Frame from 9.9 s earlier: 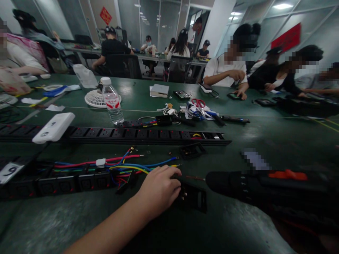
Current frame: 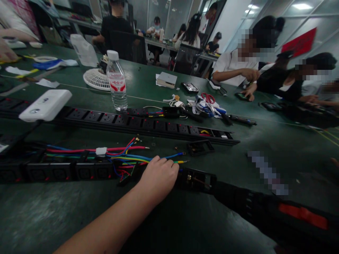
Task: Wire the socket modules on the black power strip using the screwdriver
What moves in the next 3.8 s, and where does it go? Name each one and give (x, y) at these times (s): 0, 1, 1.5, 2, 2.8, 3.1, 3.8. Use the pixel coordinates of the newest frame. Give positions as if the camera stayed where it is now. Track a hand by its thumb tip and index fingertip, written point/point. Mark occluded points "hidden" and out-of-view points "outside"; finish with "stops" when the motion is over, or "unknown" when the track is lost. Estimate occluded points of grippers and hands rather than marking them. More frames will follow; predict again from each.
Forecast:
black and orange cordless screwdriver: hidden hidden hidden (230, 235) outside outside outside
black socket module with brass terminals: (195, 181) (194, 179) (197, 176) (198, 172) stops
left hand: (174, 170)/(174, 172) (176, 172)/(175, 173) (192, 186)/(187, 165) (188, 179)/(188, 164) (188, 177)/(188, 163) (188, 178)/(187, 163) (189, 180)/(187, 164)

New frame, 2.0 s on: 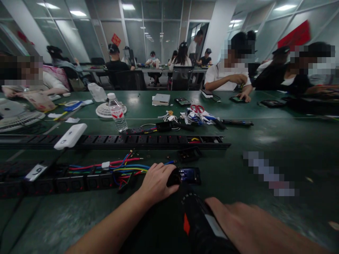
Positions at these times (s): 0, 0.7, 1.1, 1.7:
black and orange cordless screwdriver: (204, 227) (195, 245) (202, 246) (205, 248)
right hand: (213, 238)/(205, 219) outside/(202, 243) outside/(203, 233) outside/(198, 218)

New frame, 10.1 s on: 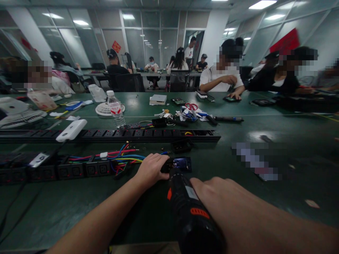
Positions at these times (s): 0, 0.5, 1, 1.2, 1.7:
right hand: (202, 231)/(193, 206) (205, 241)/(194, 205) (207, 230)/(196, 205) (205, 239)/(193, 204) (197, 227)/(193, 198)

